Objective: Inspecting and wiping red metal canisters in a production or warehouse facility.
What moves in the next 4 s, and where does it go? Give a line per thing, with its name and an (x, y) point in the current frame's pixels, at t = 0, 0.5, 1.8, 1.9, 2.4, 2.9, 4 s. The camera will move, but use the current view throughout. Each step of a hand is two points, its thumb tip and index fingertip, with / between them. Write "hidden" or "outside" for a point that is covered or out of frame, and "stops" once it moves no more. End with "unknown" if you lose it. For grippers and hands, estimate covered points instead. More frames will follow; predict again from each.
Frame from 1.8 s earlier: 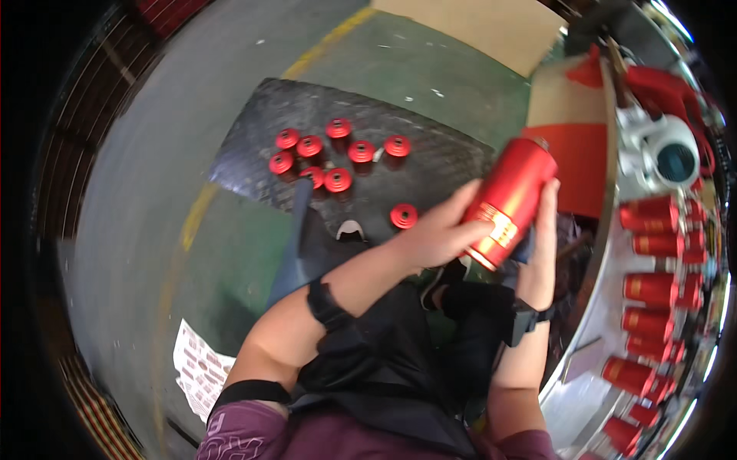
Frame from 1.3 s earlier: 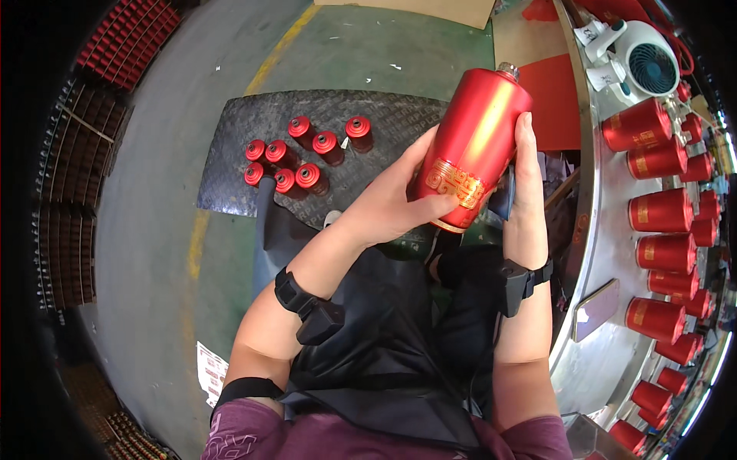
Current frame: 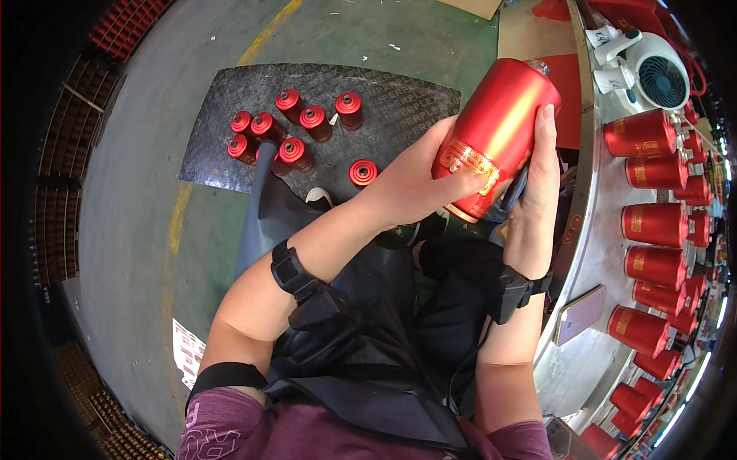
red metal canister with gold lettering: (496, 138) (504, 134) (496, 138) (494, 139) (488, 137) (487, 128) (519, 139)
small dark blue cloth: (514, 191) (509, 202) (518, 195) (516, 196) (499, 202) (515, 196) (531, 193)
left hand: (486, 177)/(477, 127) (487, 183)/(480, 120) (469, 138)/(475, 127) (468, 141)/(476, 126) (460, 189)/(468, 124) (457, 169)/(471, 131) (473, 197)/(477, 123)
right hand: (552, 107)/(511, 101) (564, 113)/(522, 99) (559, 106)/(521, 94) (559, 107)/(519, 93) (547, 106)/(508, 94) (549, 109)/(510, 110) (576, 133)/(542, 101)

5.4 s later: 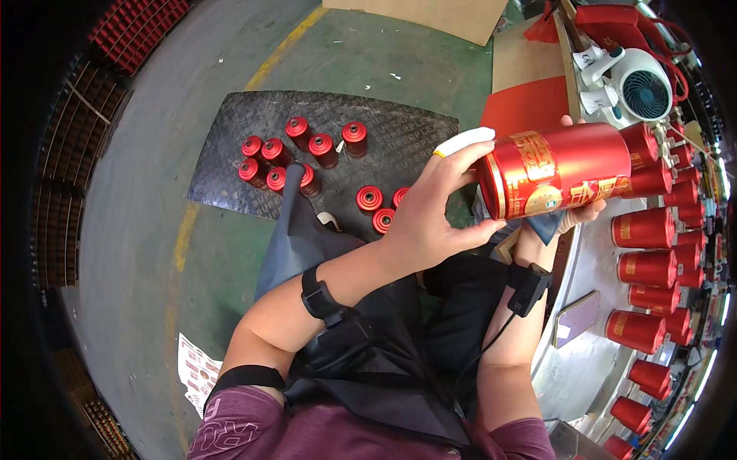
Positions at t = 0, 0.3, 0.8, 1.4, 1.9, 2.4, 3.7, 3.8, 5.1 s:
red metal canister with gold lettering: (554, 170) (543, 159) (534, 150) (521, 143) (524, 137) (525, 142) (512, 133) (513, 134) (491, 133)
small dark blue cloth: (545, 225) (537, 217) (524, 214) (518, 203) (520, 204) (518, 206) (499, 201) (501, 202) (498, 209)
left hand: (496, 226)/(488, 145) (491, 203)/(471, 131) (466, 151)/(463, 149) (478, 196)/(464, 117) (476, 188)/(459, 126) (448, 152)/(470, 158) (462, 166)/(443, 121) (462, 162)/(446, 119) (463, 201)/(431, 125)
right hand: (607, 205)/(587, 129) (601, 199)/(571, 135) (580, 176)/(545, 135) (575, 144)/(534, 130) (580, 156)/(538, 134) (560, 159)/(533, 129) (557, 142)/(521, 128) (560, 141)/(523, 128) (550, 142)/(502, 132)

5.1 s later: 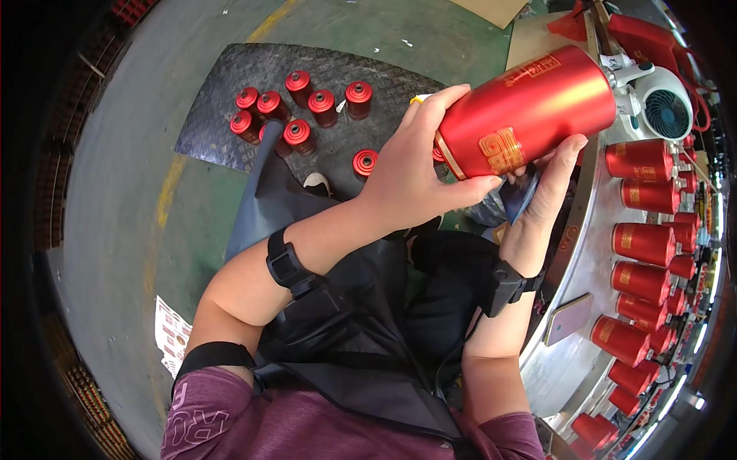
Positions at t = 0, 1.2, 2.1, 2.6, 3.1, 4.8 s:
red metal canister with gold lettering: (526, 114) (528, 133) (500, 124) (500, 125) (501, 122) (545, 123)
small dark blue cloth: (518, 195) (526, 206) (505, 196) (496, 202) (497, 202) (537, 198)
left hand: (486, 181)/(462, 92) (491, 185)/(481, 116) (473, 170)/(471, 119) (474, 167)/(477, 120) (483, 167)/(463, 118) (489, 157)/(473, 93)
right hand: (587, 138)/(533, 115) (579, 155)/(542, 106) (545, 116)/(519, 100) (544, 116)/(520, 100) (546, 138)/(524, 104) (625, 175)/(569, 112)

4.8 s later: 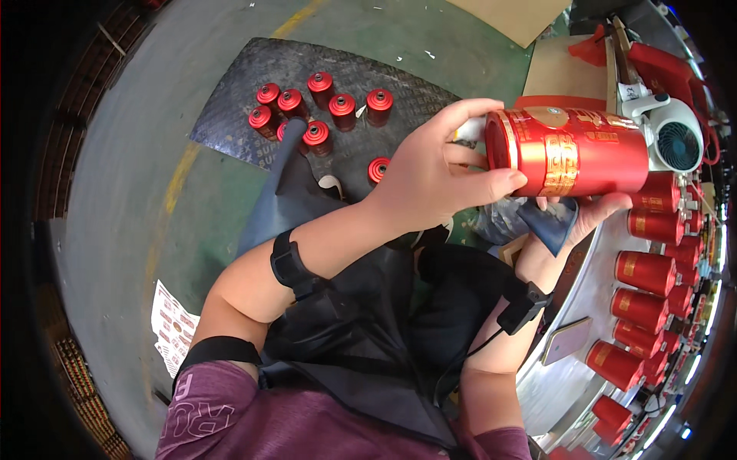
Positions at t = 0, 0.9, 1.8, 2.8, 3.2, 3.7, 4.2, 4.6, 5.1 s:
red metal canister with gold lettering: (565, 152) (568, 154) (426, 107) stops
red metal canister with gold lettering: (379, 171) (379, 171) (379, 171) (379, 171) (379, 166) (496, 144) (549, 174) (553, 174) (556, 168)
small dark blue cloth: (550, 223) (544, 221) (424, 140) hidden hidden (539, 242) (545, 244) stops
left hand: (513, 181)/(503, 117) (498, 191)/(498, 109) (267, 71)/(287, 70) (303, 79)/(325, 71) (353, 95)/(372, 92) (443, 151)/(450, 59) (503, 205)/(531, 111) (506, 211)/(529, 111) (506, 196)/(509, 99)
right hand: (635, 208)/(588, 143) (611, 180)/(583, 150) (417, 112)/(448, 111) (380, 194)/(391, 166) (373, 185)/(390, 158) (557, 189)/(537, 167) (600, 210)/(576, 186) stops

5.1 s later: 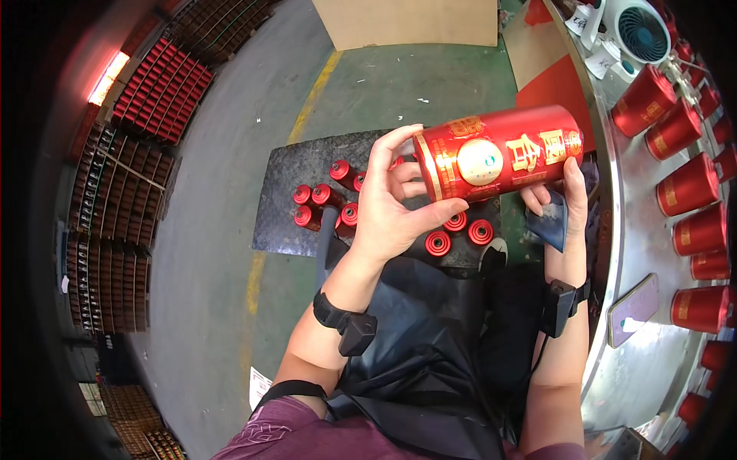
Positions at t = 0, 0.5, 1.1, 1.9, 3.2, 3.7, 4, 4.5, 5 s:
red metal canister with gold lettering: (497, 153) (514, 150) (512, 146) (516, 149) (518, 149) (519, 142) (519, 147) (521, 148) (527, 153)
small dark blue cloth: (548, 221) (545, 220) (533, 213) (531, 213) (531, 198) (533, 210) (533, 214) (533, 213) (534, 221)
left hand: (461, 204)/(418, 126) (470, 191)/(434, 145) (462, 180)/(462, 169) (477, 201)/(460, 159) (466, 186)/(447, 144) (477, 200)/(440, 139) (470, 211)/(442, 149) (475, 216)/(448, 154) (482, 225)/(442, 146)
right hand: (575, 159)/(544, 146) (576, 159)/(547, 144) (552, 142)/(534, 131) (555, 142)/(530, 140) (541, 132)/(543, 126) (554, 138)/(534, 132) (567, 144)/(524, 141) (553, 141)/(528, 139) (570, 166)/(536, 151)

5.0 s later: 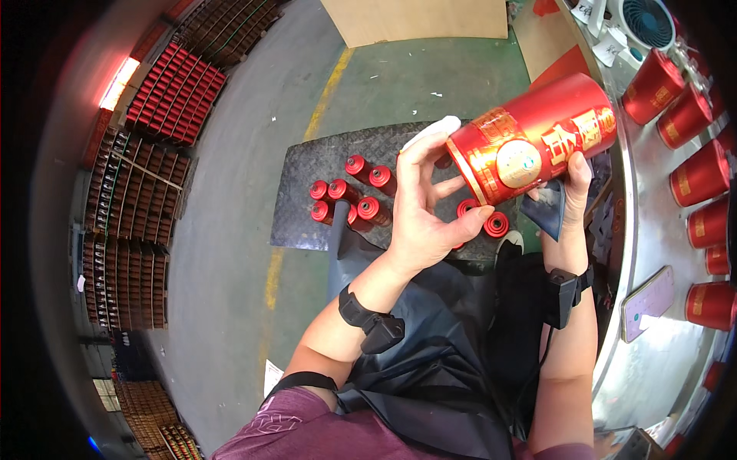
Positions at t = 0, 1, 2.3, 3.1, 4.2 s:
red metal canister with gold lettering: (531, 138) (527, 140) (526, 141) (545, 147) (534, 146)
left hand: (489, 212)/(445, 134) (482, 210)/(476, 163) (489, 212)/(469, 155) (492, 215)/(456, 133) (485, 217)/(471, 168)
right hand: (577, 151)/(543, 137) (572, 141)/(534, 132) (573, 139)/(533, 132) (586, 182)/(545, 140) (581, 158)/(541, 130)

